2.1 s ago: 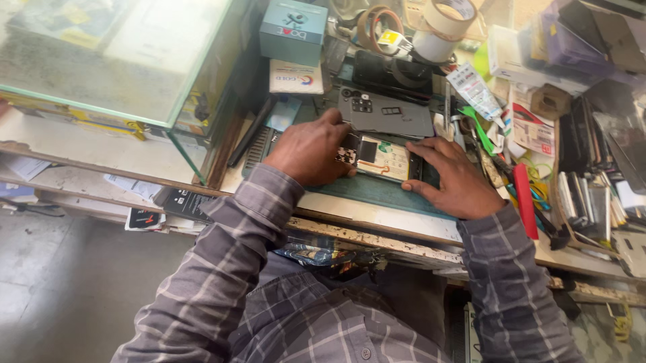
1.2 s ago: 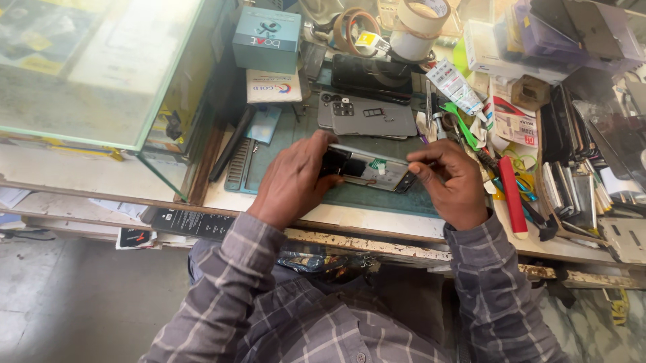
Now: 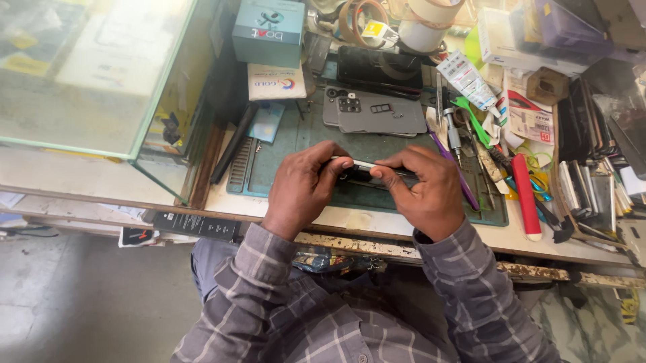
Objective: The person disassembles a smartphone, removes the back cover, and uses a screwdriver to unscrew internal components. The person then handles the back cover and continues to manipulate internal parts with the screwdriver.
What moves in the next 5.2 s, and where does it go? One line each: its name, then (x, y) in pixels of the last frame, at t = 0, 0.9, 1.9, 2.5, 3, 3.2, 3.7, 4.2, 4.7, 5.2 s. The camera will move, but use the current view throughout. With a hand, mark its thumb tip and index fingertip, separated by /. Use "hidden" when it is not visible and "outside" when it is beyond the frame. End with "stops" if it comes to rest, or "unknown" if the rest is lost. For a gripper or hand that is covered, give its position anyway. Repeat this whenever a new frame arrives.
opened smartphone with exposed battery: (367, 172) (367, 171) (392, 178) (392, 176) (378, 175) (373, 173) (376, 175) (379, 170) (392, 172) (404, 184)
left hand: (349, 158)/(343, 162) (332, 138)/(330, 143) (364, 174)/(370, 164) (362, 174)/(371, 162) (365, 176)/(373, 165) (364, 177)/(375, 142) (364, 182)/(364, 172) (362, 180)/(368, 157) (371, 187)/(380, 140) (374, 187)/(384, 170)
right hand: (373, 172)/(383, 165) (400, 215)/(424, 150) (420, 195)/(416, 172) (412, 190)/(411, 172) (388, 186)/(385, 159) (390, 186)/(387, 166) (384, 200)/(388, 154) (382, 176)/(375, 148) (405, 176)/(399, 160) (409, 204)/(414, 171)

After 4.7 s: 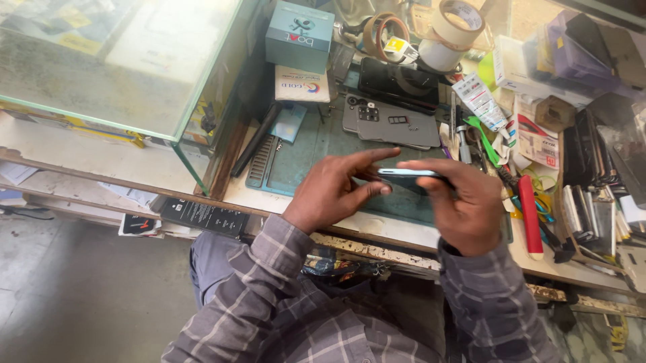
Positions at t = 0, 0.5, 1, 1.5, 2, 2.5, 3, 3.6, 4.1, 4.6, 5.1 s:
opened smartphone with exposed battery: (407, 175) (417, 188) (415, 193) (406, 197) (403, 173) (352, 114) (358, 121) (370, 135) (375, 138) (377, 141) (369, 137)
small black SIM tray: (398, 120) (398, 120) (398, 120) (398, 120) (398, 120) (391, 120) (407, 101) (421, 98) (419, 100) (424, 104) hidden
left hand: (386, 188)/(397, 146) (387, 190)/(397, 174) (382, 190)/(394, 153) (371, 194)/(385, 181) (373, 180)/(369, 174) (335, 130)/(332, 127) (342, 134)/(337, 130) (349, 143)/(345, 139) stops
right hand: (420, 179)/(414, 165) (424, 205)/(430, 174) (443, 207)/(446, 189) (413, 213)/(417, 187) (486, 167)/(457, 141) (394, 121)/(394, 115) (415, 102)/(418, 99) (433, 94)/(430, 83) (427, 97)/(423, 94) (429, 103)/(448, 85) (405, 126)/(410, 103)

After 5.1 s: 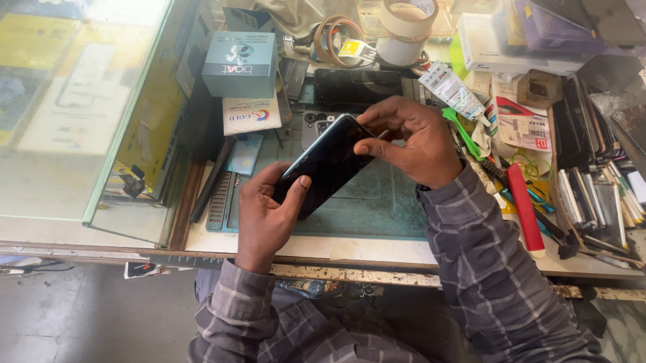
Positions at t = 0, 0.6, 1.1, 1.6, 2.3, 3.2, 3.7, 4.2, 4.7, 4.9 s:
opened smartphone with exposed battery: (325, 165) (346, 209) (354, 189) (352, 194) (355, 199) stops
silver-blue precision screwdriver: (434, 152) (434, 152) (434, 152) (434, 152) (441, 107) (395, 106) stops
left hand: (307, 177)/(305, 170) (327, 208)/(333, 191) (306, 169)/(307, 154) (313, 178)/(307, 159) (315, 182)/(305, 173) (315, 184)/(309, 175) stops
right hand: (362, 148)/(363, 121) (362, 204)/(351, 183) (344, 175)/(334, 159) (409, 137)/(427, 139) (430, 108)/(452, 62) (397, 111)/(406, 74) stops

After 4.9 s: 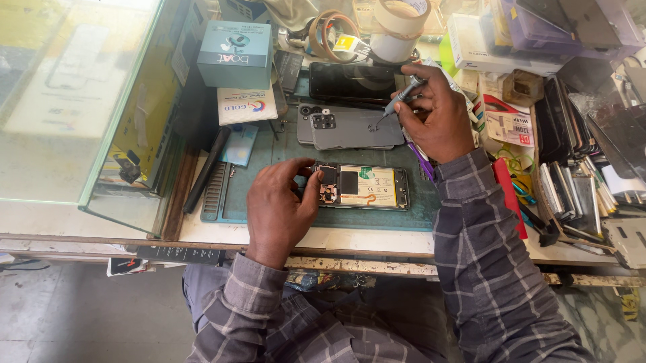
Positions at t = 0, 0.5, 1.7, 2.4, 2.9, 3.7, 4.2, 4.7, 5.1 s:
silver-blue precision screwdriver: (399, 99) (401, 94) (354, 144) (352, 147) (348, 149) stops
right hand: (398, 106)/(408, 67) (400, 100)/(412, 63) (364, 150)/(364, 111) (362, 152)/(362, 114) (356, 155)/(350, 117) (352, 155)/(352, 112) (354, 152)/(356, 104) stops

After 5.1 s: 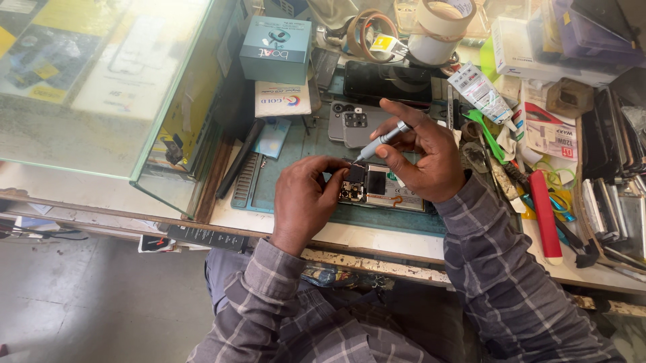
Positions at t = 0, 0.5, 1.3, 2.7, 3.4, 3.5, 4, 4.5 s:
silver-blue precision screwdriver: (380, 142) (378, 143) (467, 163) (466, 170) (465, 169) (466, 169) (461, 165) (460, 164)
left hand: (345, 170)/(345, 166) (344, 171)/(346, 165) (363, 199)/(350, 158) stops
right hand: (381, 151)/(386, 101) (376, 158)/(382, 103) (463, 166)/(488, 125) (450, 173)/(475, 143) (447, 172)/(468, 139) (449, 174)/(470, 138) (453, 169)/(467, 134) (444, 170)/(468, 128)

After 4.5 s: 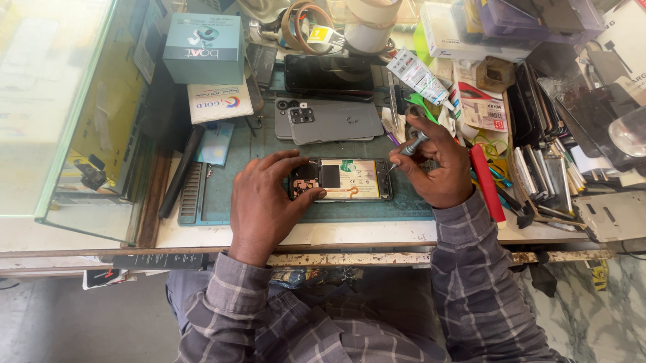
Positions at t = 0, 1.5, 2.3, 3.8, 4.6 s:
silver-blue precision screwdriver: (409, 150) (389, 89) (380, 142) (345, 142) (344, 146)
left hand: (320, 193)/(303, 161) (321, 194)/(306, 160) (322, 195)/(305, 161) (322, 192)/(318, 182) (316, 185)/(315, 181)
right hand: (396, 158)/(412, 115) (375, 97)/(390, 54) (372, 160)/(355, 124) (342, 153)/(339, 114) (342, 159)/(340, 123)

